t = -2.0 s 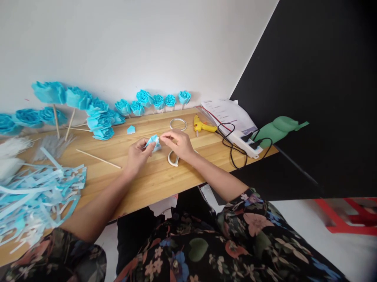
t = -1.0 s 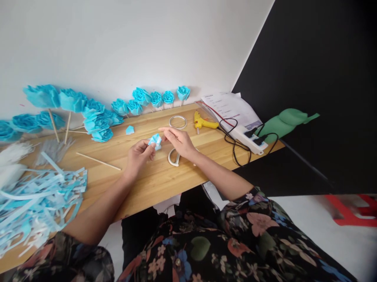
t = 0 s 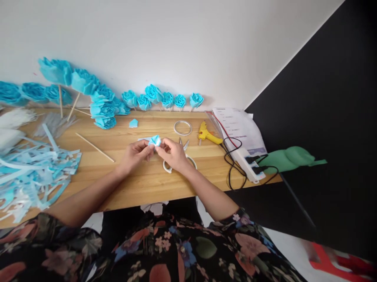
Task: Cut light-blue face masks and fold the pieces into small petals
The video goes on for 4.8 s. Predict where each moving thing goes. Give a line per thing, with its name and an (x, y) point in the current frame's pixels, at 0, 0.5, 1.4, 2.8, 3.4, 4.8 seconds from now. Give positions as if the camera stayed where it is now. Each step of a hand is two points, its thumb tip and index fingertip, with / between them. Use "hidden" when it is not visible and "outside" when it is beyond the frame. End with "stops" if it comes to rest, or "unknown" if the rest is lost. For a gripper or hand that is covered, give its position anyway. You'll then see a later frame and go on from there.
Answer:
folded light-blue mask petal: (156, 141) (153, 147) (156, 136) (145, 132) (144, 135) (152, 140)
left hand: (156, 146)/(153, 152) (151, 150)/(150, 155) (136, 167)/(137, 167) (147, 139)/(142, 145) (144, 137)/(143, 143) (148, 139)/(143, 148)
right hand: (155, 148)/(160, 151) (157, 153)/(161, 156) (161, 143)/(162, 146) (149, 133)/(152, 138) (149, 133)/(153, 139) (153, 142)/(148, 134)

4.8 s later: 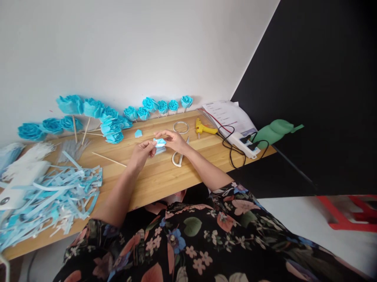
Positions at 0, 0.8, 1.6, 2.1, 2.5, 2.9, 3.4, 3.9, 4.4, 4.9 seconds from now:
folded light-blue mask petal: (160, 143) (160, 131) (141, 130) (136, 131) stops
folded light-blue mask petal: (138, 133) hidden (131, 132) stops
thin white tape roll: (181, 127) (181, 127) (181, 127) (181, 127) (181, 127) (181, 127) (181, 127) (180, 130) (169, 168) (167, 168)
white-handled scissors: (179, 155) (179, 155) (179, 155) (179, 155) (179, 155) (188, 150) (202, 149) stops
left hand: (157, 142)/(154, 151) (144, 137)/(147, 135) (135, 140)/(138, 134) (133, 141)/(135, 136) (133, 141)/(135, 136) (137, 139)/(140, 132) (143, 140)/(143, 138) (143, 140)/(143, 137) (143, 139)/(144, 137) (141, 135)/(143, 132)
right hand: (160, 143)/(156, 138) (162, 134)/(162, 132) (144, 130)/(142, 125) (139, 130)/(138, 129) (140, 127)/(137, 123) (167, 163)/(164, 154) (188, 163)/(183, 156) (180, 136)/(180, 136) (172, 175)/(173, 176) (180, 159)/(176, 153)

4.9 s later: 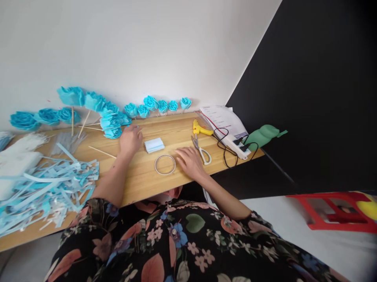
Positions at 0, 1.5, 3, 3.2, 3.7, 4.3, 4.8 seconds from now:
pleated light-blue mask piece: (154, 145) (154, 145) (149, 129) (148, 131) (152, 130) (154, 133) (155, 131)
left hand: (140, 132)/(142, 129) (142, 135)/(142, 133) (142, 121)/(154, 133) (150, 129)/(150, 131) (152, 128)/(154, 135) (157, 133)/(155, 125) (159, 134)/(156, 123)
right hand: (178, 156)/(174, 151) (210, 133)/(207, 130) (159, 129)/(157, 131) (161, 126)/(156, 124) (162, 134)/(157, 128) (162, 132)/(161, 133) (162, 133)/(160, 124)

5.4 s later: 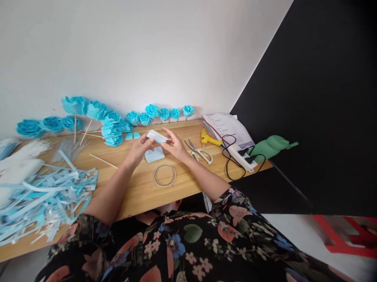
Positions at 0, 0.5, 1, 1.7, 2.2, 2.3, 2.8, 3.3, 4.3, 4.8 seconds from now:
pleated light-blue mask piece: (157, 137) (151, 138) (156, 140) (156, 139) (158, 138) (158, 137) (163, 145) (161, 147) (159, 146) (159, 145)
left hand: (155, 139)/(157, 137) (152, 136)/(151, 145) (157, 140)/(153, 149) (159, 142)/(156, 150) (161, 144)/(158, 150) (160, 143)/(157, 148) (163, 146)/(159, 151) (160, 144)/(157, 152) (159, 142)/(156, 146) (157, 142)/(156, 147)
right hand: (161, 144)/(161, 129) (166, 142)/(160, 129) (160, 146)/(156, 148) (161, 143)/(161, 144) (162, 142)/(159, 135) (161, 143)/(159, 136) (161, 143)/(159, 138) (162, 143)/(162, 142) (164, 143)/(159, 141) (160, 145)/(161, 150)

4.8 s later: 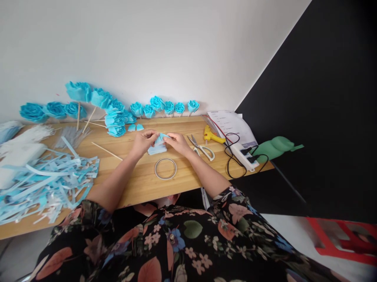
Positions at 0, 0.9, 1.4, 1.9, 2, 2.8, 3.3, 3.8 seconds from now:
right hand: (163, 138)/(164, 143) (166, 134)/(171, 139) (166, 134)/(166, 131) (166, 135)/(166, 136) (166, 134)/(165, 134) (166, 136)/(163, 126) (168, 132)/(166, 125) (164, 138)/(161, 128)

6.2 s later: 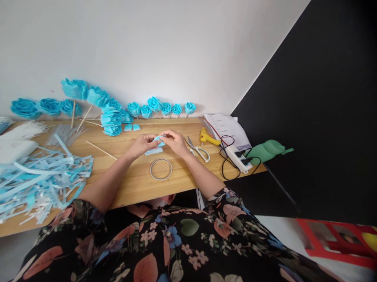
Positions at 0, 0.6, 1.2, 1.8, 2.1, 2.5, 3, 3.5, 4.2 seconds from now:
pleated light-blue mask piece: (158, 139) (158, 138) (156, 136) (157, 138) (154, 134) (149, 131) (149, 130) (161, 143) (159, 145)
thin white tape roll: (161, 168) (161, 168) (161, 168) (161, 168) (161, 168) (161, 168) (161, 168) (173, 158) (169, 149)
left hand: (161, 142)/(156, 146) (160, 138)/(157, 143) (159, 136)/(153, 143) (159, 138)/(155, 142) (155, 135)/(151, 140) (150, 133)/(147, 136) (149, 132)/(147, 136) (162, 145)/(160, 145) (161, 146)/(159, 149)
right hand: (160, 138)/(159, 137) (163, 137)/(155, 137) (162, 134)/(158, 127) (161, 137)/(157, 129) (184, 121)/(181, 113) (213, 139)/(209, 134) (177, 162)/(173, 160) (176, 155)/(176, 160) (180, 150)/(174, 151)

